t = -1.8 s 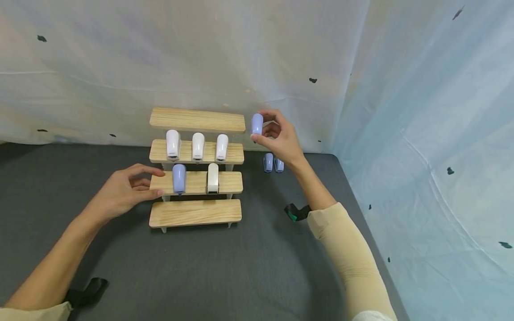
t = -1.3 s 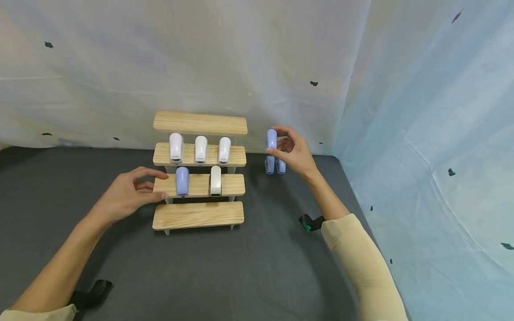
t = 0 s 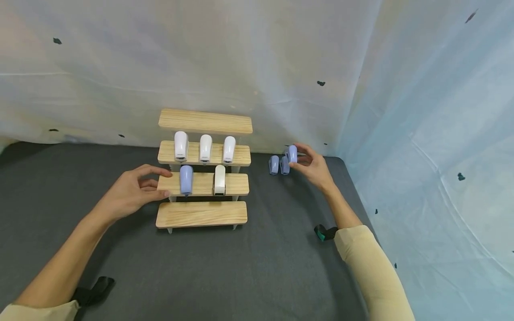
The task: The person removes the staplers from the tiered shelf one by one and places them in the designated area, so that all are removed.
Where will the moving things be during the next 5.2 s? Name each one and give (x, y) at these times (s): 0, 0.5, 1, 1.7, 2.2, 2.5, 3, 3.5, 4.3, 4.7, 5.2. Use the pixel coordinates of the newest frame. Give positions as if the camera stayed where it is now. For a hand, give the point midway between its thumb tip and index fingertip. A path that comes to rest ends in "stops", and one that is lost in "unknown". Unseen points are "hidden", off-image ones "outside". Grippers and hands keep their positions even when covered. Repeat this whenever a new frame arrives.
small blue stapler: (292, 154) (296, 157) (297, 161) (295, 164) stops
right hand: (288, 154) (293, 156) (293, 159) (291, 164) (293, 165) (294, 164) (298, 158) (294, 153) (285, 152) (277, 153) (266, 153)

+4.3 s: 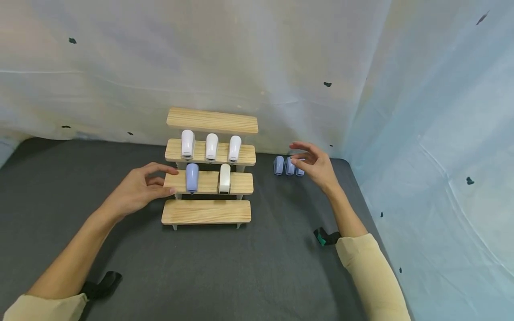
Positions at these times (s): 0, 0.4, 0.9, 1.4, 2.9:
right hand: (290, 152) (282, 153) (271, 153) (256, 151) (233, 147)

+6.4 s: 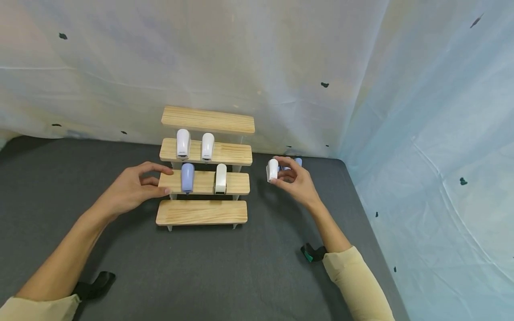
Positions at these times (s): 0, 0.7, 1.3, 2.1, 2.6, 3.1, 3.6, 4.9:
small white stapler: (272, 170) (276, 178) (276, 183) stops
right hand: (270, 170) (275, 178) (275, 182) (275, 185) (277, 181) (275, 172) (269, 165) (242, 150)

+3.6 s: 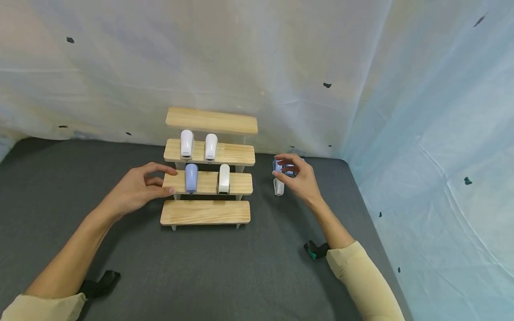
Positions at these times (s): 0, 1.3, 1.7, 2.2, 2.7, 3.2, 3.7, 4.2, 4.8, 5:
small white stapler: (210, 147) (210, 147) (210, 147) (210, 147) (210, 147) (211, 146) (210, 146) (212, 147) (222, 147) (228, 149)
right hand: (272, 165) (245, 151) (234, 148) (221, 145) (211, 145) (208, 146) (206, 146) (207, 147) (219, 147) (224, 149)

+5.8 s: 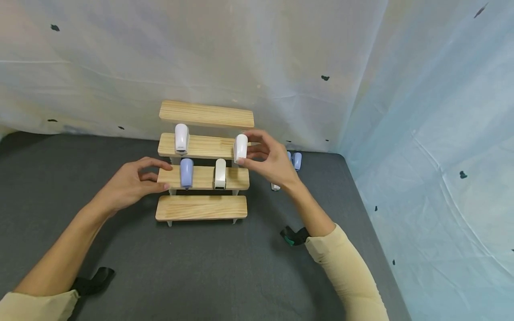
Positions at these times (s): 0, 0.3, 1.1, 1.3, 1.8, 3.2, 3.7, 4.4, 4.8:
small white stapler: (240, 148) (248, 150) (263, 157) (268, 160) (278, 167) (291, 179) (288, 180) stops
right hand: (238, 148) (245, 149) (260, 156) (265, 159) (276, 165) (289, 176) stops

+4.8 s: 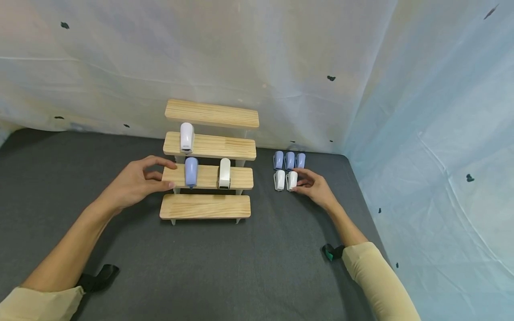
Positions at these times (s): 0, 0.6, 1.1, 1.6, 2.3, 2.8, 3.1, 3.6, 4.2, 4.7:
right hand: (291, 180) (298, 171) (294, 167) (285, 164) (273, 161) (261, 157) (252, 155) (241, 150) (225, 146) (214, 139)

